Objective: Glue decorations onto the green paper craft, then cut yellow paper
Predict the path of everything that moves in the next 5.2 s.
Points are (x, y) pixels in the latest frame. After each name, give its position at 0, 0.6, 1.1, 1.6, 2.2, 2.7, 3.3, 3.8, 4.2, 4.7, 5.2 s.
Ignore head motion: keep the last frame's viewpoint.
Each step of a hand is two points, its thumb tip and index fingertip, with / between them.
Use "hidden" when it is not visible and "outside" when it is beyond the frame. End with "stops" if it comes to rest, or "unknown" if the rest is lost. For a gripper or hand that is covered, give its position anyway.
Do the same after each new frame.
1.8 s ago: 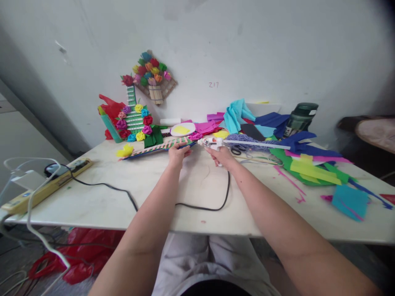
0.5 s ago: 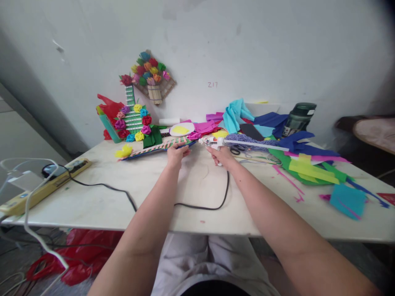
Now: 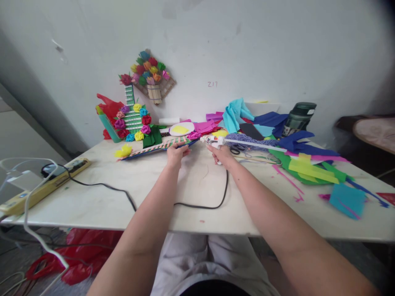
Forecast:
white hot glue gun: (215, 141) (216, 141) (212, 143) (213, 142) (212, 143) (211, 143) (207, 147) stops
right hand: (207, 146)/(212, 151) (207, 145)/(214, 152) (204, 147)/(210, 153) (205, 147)/(212, 154) (202, 148)/(210, 155) (203, 150)/(209, 155) (200, 154)/(203, 157) (205, 154)/(209, 157) (205, 155)/(208, 157) unknown

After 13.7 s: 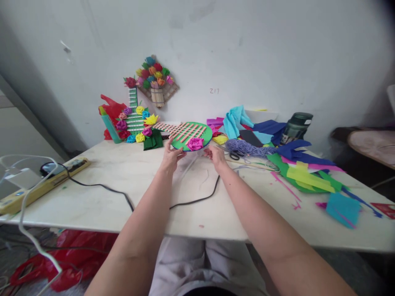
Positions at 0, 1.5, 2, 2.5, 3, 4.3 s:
left hand: (184, 149)/(174, 137) (185, 147)/(173, 136) (185, 148)/(176, 138) (186, 148)/(176, 139) (188, 147)/(174, 136) (196, 148)/(187, 142)
right hand: (210, 146)/(204, 151) (204, 153)/(204, 158) (198, 155)/(196, 151) (199, 155)/(195, 152) (194, 152)/(197, 160) (201, 151)/(202, 153)

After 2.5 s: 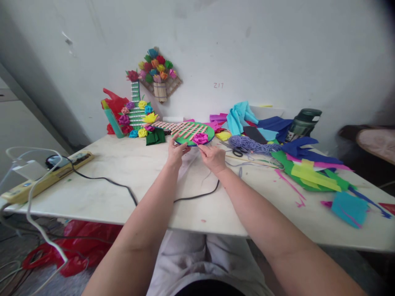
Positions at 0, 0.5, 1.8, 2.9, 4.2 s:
left hand: (188, 144)/(179, 134) (191, 142)/(176, 131) (199, 143)/(190, 138) stops
right hand: (201, 151)/(198, 147) (197, 147)/(199, 156) (204, 146)/(205, 148) stops

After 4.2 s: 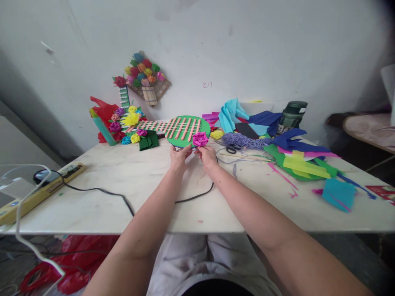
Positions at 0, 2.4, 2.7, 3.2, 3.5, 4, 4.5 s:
green guitar-shaped paper craft: (183, 130) (182, 129) (180, 132) (188, 137) (184, 138) (169, 134) (157, 135)
left hand: (191, 145)/(181, 141) (186, 148)/(179, 143) (182, 149)/(176, 144) (183, 152)/(181, 144) (178, 150)/(176, 145) (168, 147)/(164, 142) (159, 147)/(155, 142)

